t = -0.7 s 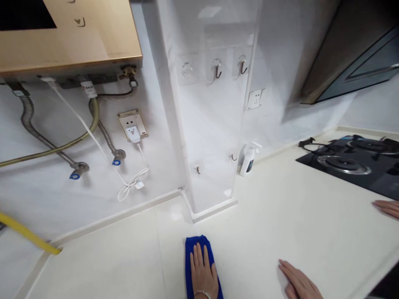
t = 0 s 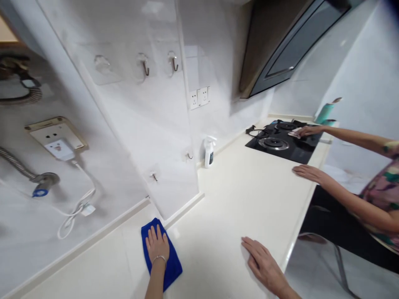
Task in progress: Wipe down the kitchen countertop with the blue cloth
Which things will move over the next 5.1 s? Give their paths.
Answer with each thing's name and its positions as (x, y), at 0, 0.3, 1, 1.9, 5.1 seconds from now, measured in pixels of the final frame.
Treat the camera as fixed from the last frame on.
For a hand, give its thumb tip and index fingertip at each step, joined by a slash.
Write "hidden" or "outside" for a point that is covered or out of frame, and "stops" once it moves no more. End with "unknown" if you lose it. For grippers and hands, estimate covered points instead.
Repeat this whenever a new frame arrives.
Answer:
blue cloth: (161, 254) (162, 257) (169, 286) (153, 229) (206, 214)
left hand: (163, 236)/(158, 227) (164, 239)/(158, 230) (171, 273)/(168, 257) (155, 216)/(151, 210) (144, 271)/(131, 272)
right hand: (253, 258)/(243, 244) (255, 257)/(243, 243) (253, 261)/(245, 246) (253, 258)/(242, 243) (197, 214)/(203, 201)

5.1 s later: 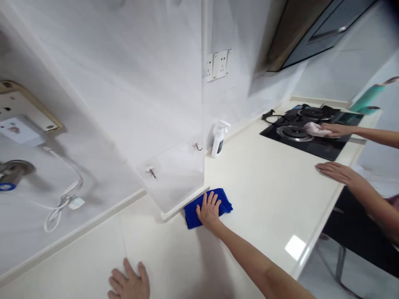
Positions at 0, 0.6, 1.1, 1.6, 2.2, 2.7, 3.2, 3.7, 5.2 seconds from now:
blue cloth: (207, 208) (194, 271) (264, 260) (264, 259) (262, 262) (261, 268) (261, 270) (225, 204) (292, 242)
right hand: (197, 207)/(204, 195) (190, 281)/(185, 249) (261, 256)/(263, 234) (269, 244)/(266, 230) (275, 240)/(274, 236) (264, 253)/(262, 247) (248, 277)/(238, 254) (214, 205)/(215, 193) (281, 255)/(271, 233)

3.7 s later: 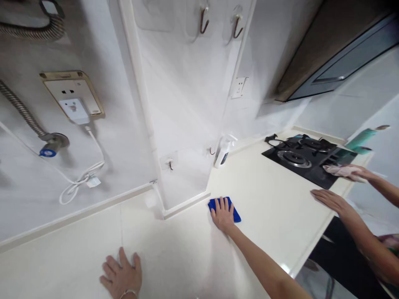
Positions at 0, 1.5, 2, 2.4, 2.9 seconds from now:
blue cloth: (224, 210) (285, 256) (254, 224) (174, 279) outside
left hand: (134, 255)/(121, 250) (139, 252)/(123, 248) (132, 286)/(118, 275) stops
right hand: (213, 210)/(216, 199) (274, 266)/(266, 244) (240, 221)/(245, 210) outside/(157, 275) outside

